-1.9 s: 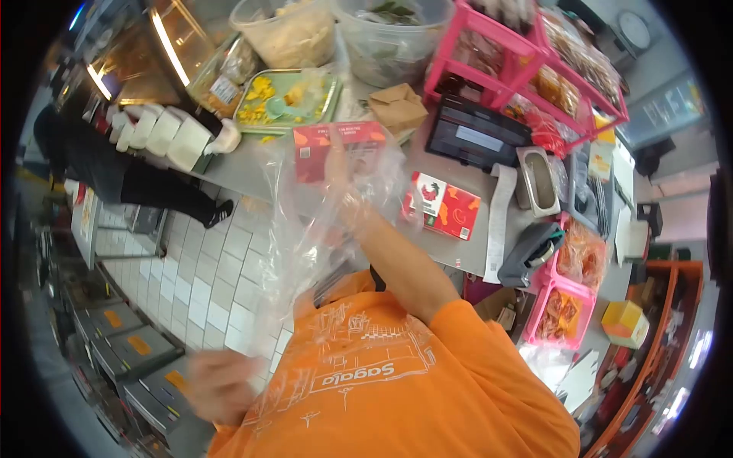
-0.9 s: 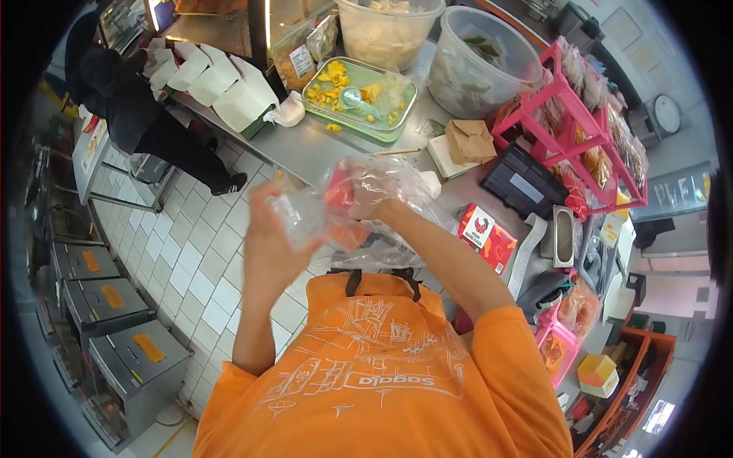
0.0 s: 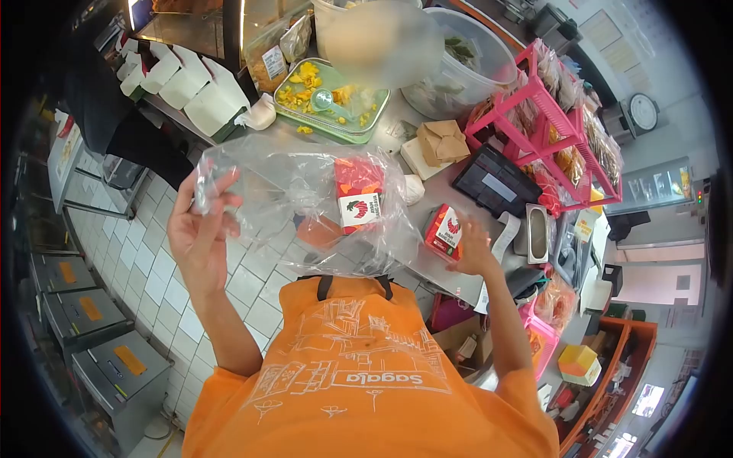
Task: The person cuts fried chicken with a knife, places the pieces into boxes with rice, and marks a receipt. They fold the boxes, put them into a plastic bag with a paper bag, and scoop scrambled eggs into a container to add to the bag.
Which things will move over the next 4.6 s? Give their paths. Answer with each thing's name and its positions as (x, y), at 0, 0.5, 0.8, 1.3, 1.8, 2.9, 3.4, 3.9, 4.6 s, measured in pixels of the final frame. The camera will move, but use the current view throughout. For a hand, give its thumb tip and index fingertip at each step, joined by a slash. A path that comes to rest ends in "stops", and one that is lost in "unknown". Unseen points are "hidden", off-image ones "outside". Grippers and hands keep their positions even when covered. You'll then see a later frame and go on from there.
large clear plastic bag: (315, 206) (309, 204) (326, 184) (323, 190) (329, 191) (323, 183) (364, 189) (457, 251) (435, 237)
red chicken box: (360, 195) (360, 195) (360, 195) (360, 195) (360, 195) (360, 195) (372, 184) (487, 267) (455, 271)
red chicken box: (449, 234) (330, 231) (312, 189) (304, 187) (304, 187) (304, 187) (305, 169) (443, 225) (416, 233)
brown paper bag: (442, 142) (442, 142) (442, 142) (431, 144) (356, 186) hidden (401, 200) (513, 290) (480, 266)
small white box with yellow lettering: (420, 159) (420, 159) (420, 159) (420, 159) (420, 159) (315, 189) (314, 188) (454, 248) (440, 241)
left hand: (220, 200)/(207, 162) (251, 224)/(255, 157) (247, 184)/(254, 132) (245, 161)/(247, 132) (257, 179)/(270, 134) (234, 164)/(239, 130) (233, 77)/(245, 67) (484, 148)/(485, 138) (432, 202)/(415, 191)
right hand: (446, 251)/(455, 212) (316, 217)/(322, 186) (291, 199)/(308, 168) (428, 160)/(440, 115) (367, 195)/(352, 162) (326, 212)/(296, 155) (504, 227)/(510, 178) (572, 320)/(603, 261) (572, 263)/(572, 260)

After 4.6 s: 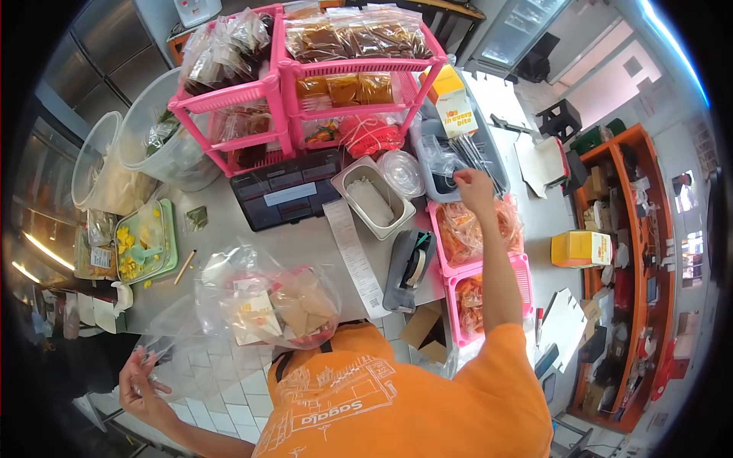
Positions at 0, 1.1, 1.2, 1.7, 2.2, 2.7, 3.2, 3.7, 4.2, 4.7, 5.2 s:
large clear plastic bag: (246, 309) (245, 298) (253, 297) (233, 298) stops
small zip packet of green seaweed: hidden hidden hidden hidden hidden hidden hidden hidden (179, 118) (116, 137) (114, 172)
left hand: (132, 365)/(136, 353) (134, 344)/(118, 323) (144, 352)/(131, 333) (136, 393)/(105, 368) (350, 455)/(356, 447) (367, 365)/(375, 361) (249, 401)/(251, 397) (212, 371)/(215, 368) (138, 320)/(138, 314) (87, 213)/(93, 195) (99, 169)/(107, 156)
right hand: (459, 179)/(458, 175) (179, 347)/(171, 343) (197, 341)/(191, 337) (300, 452)/(297, 439) outside (418, 388)/(416, 376) (357, 286)/(350, 276) (167, 103)/(168, 102) (177, 117)/(182, 115) (117, 136)/(119, 136) (120, 161)/(125, 159)

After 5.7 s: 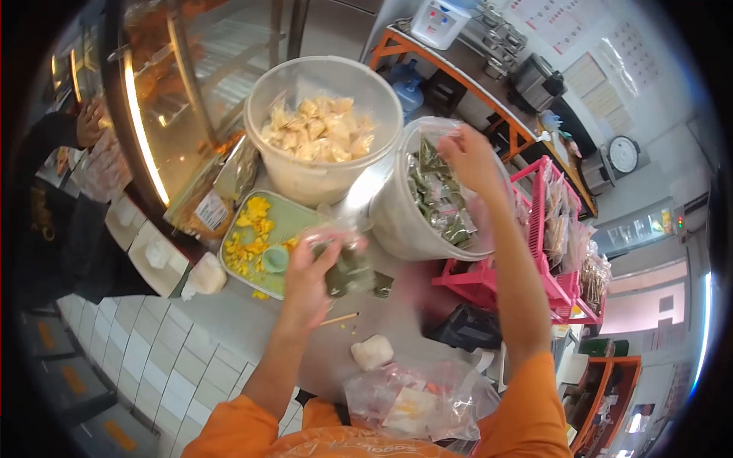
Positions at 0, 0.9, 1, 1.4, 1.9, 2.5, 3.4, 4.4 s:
small zip packet of green seaweed: (344, 263) outside outside (466, 457) outside outside outside outside
left hand: (343, 241)/(345, 227) outside outside (466, 454)/(466, 449) outside/(489, 452) outside/(495, 455) outside outside
right hand: (443, 143)/(446, 147) outside outside/(481, 454) (485, 431)/(475, 428) outside outside outside/(483, 457) (487, 428)/(479, 425)

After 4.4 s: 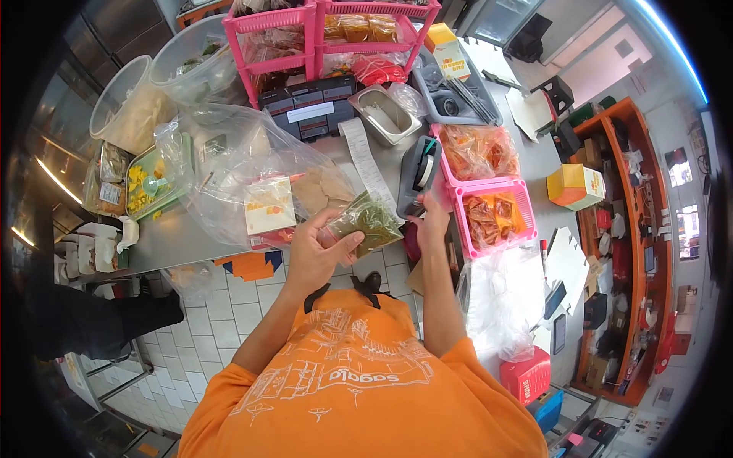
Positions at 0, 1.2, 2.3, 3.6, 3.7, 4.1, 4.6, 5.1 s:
small zip packet of green seaweed: (366, 224) (356, 249) (348, 230) (241, 189) (223, 200) hidden hidden hidden
long paper receipt: (365, 164) (366, 186) (368, 187) (368, 187) (368, 187) (368, 187) (386, 180) (376, 171)
left hand: (361, 233)/(355, 216) (343, 239)/(347, 219) (343, 229)/(340, 220) (157, 176)/(145, 153) (159, 188)/(153, 151) (244, 236)/(241, 201) (394, 207)/(383, 179) (392, 279)/(398, 265)
right hand: (425, 195)/(417, 199) (364, 234)/(360, 214) (397, 220)/(388, 217) (237, 184)/(245, 173) (227, 205)/(232, 195) (404, 194)/(441, 186) (406, 198)/(439, 191) (417, 301)/(431, 293)

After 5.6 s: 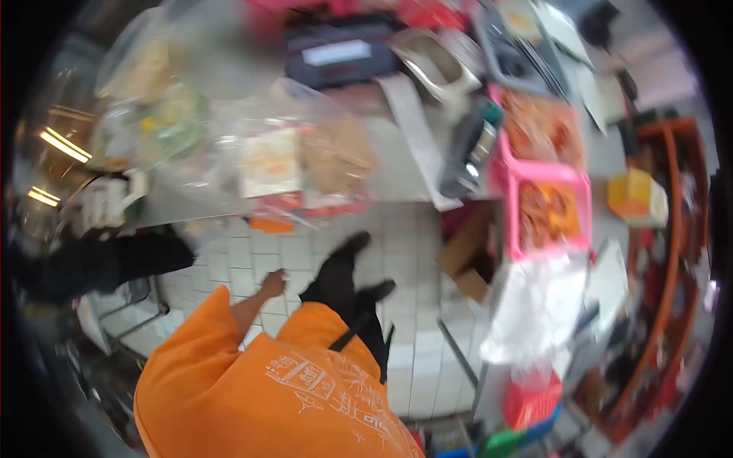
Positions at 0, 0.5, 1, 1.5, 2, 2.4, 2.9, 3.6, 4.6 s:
small clear plastic container: hidden hidden hidden (494, 27) (432, 79) (423, 86) (425, 80) (402, 81) (410, 94)
yellow and white carton: (512, 3) (512, 3) (512, 3) (512, 3) (512, 3) (512, 3) (512, 3) (600, 42) hidden
clear plastic sleeve of lids: hidden hidden hidden hidden hidden hidden hidden outside (492, 3)
left hand: (283, 287)/(284, 284) (231, 321)/(229, 317) (224, 283)/(226, 280) (244, 271)/(244, 271) (475, 109)/(439, 37) (456, 122)/(429, 76) (454, 111)/(424, 69) (437, 108)/(402, 70) (441, 122)/(409, 82)
right hand: (408, 397)/(409, 397) (319, 285)/(322, 279) (244, 267)/(255, 243) (508, 27)/(514, 28) (445, 88)/(452, 92) (550, 76)/(548, 73) (555, 80)/(557, 76) (588, 40)/(610, 51) (531, 36)/(520, 13)

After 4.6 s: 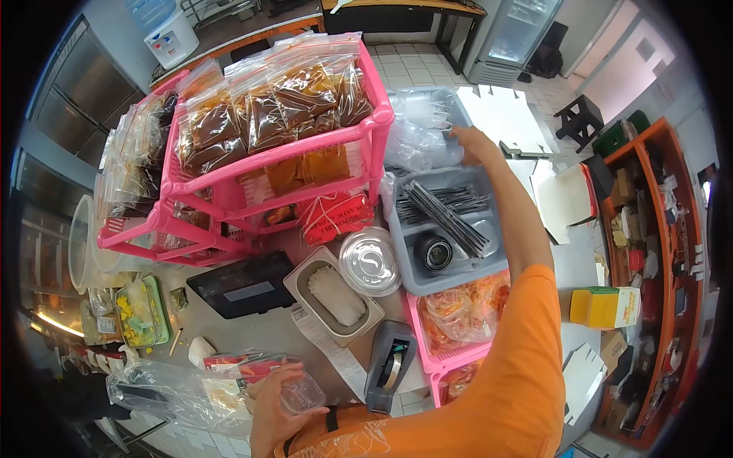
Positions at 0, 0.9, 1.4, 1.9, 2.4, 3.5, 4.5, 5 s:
small clear plastic container: (301, 393) (296, 396) (295, 396) (295, 400) (293, 402) (291, 416) (282, 412) (288, 411)
left hand: (329, 413)/(300, 378) (324, 414)/(293, 381) (324, 413)/(294, 383) (324, 416)/(293, 385) (322, 419)/(292, 389) (323, 430)/(290, 401) (315, 424)/(279, 395) (320, 424)/(284, 396)
right hand: (469, 167)/(454, 134) (447, 165)/(448, 132) (430, 173)/(435, 137) (437, 164)/(447, 131) (439, 163)/(453, 133) (455, 154)/(451, 126) (443, 154)/(444, 151) (450, 153)/(450, 153)

